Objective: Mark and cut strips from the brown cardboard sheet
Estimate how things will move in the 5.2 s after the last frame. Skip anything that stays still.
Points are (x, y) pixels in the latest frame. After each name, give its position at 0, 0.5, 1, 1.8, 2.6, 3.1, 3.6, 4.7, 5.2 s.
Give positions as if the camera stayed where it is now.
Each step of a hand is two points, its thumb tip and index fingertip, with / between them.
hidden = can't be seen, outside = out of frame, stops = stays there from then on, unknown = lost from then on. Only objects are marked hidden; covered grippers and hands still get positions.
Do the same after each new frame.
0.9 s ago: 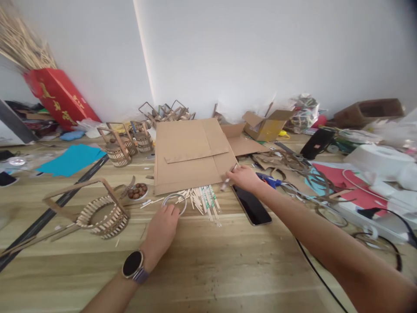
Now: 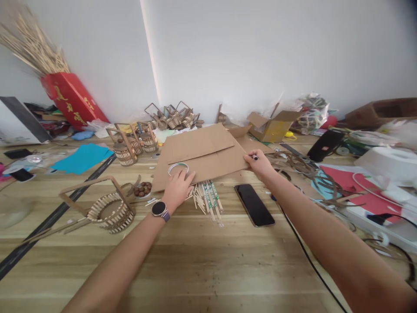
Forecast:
brown cardboard sheet: (199, 153) (205, 161) (209, 192) (208, 210) stops
white tape ring: (179, 170) (175, 173) (176, 211) (219, 238) (300, 214) stops
black and clear pen: (253, 157) (270, 199) (261, 222) (240, 274) (316, 223) (296, 226) (250, 210) (268, 257) (288, 258)
clear plastic ruler: (201, 153) (201, 153) (201, 153) (201, 153) (201, 153) (211, 207) (210, 208) (213, 264) (220, 263)
left hand: (190, 185)/(193, 173) (182, 185)/(195, 172) (180, 230)/(197, 215) (208, 259)/(221, 262) (196, 266)/(202, 261) (185, 228)/(189, 222) (178, 212)/(182, 204) (162, 276)/(176, 266) (152, 279)/(174, 269)
right hand: (242, 155)/(244, 154) (256, 192)/(263, 191) unknown

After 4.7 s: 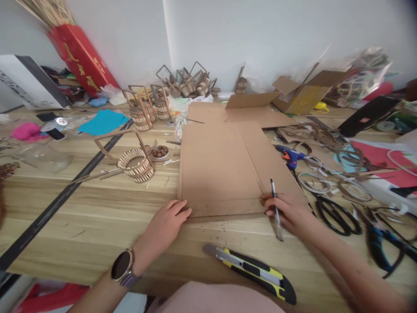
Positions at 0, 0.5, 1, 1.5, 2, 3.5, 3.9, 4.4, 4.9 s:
black and clear pen: (276, 209) (295, 212) (293, 212) (293, 211) (290, 210) stops
left hand: (181, 215)/(191, 210) (172, 216)/(189, 213) (180, 213)/(194, 211) stops
right hand: (269, 208)/(267, 211) (291, 209)/(286, 215) (286, 210)/(282, 213) (285, 211)/(279, 210) (284, 208)/(279, 210) stops

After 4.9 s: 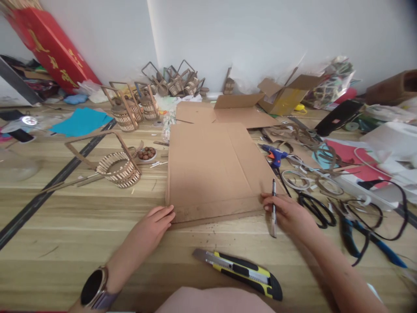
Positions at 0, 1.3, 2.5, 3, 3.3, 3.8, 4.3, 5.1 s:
left hand: (168, 221)/(176, 216) (166, 218)/(175, 216) (173, 222)/(171, 225) (169, 219)/(172, 220) stops

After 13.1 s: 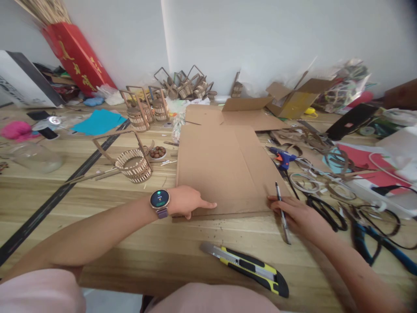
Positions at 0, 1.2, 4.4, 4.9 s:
black and clear pen: (282, 212) (283, 213) (257, 172) (254, 229)
right hand: (281, 210)/(272, 212) (279, 209)/(272, 213) (256, 167)/(251, 167) (228, 226)/(221, 231)

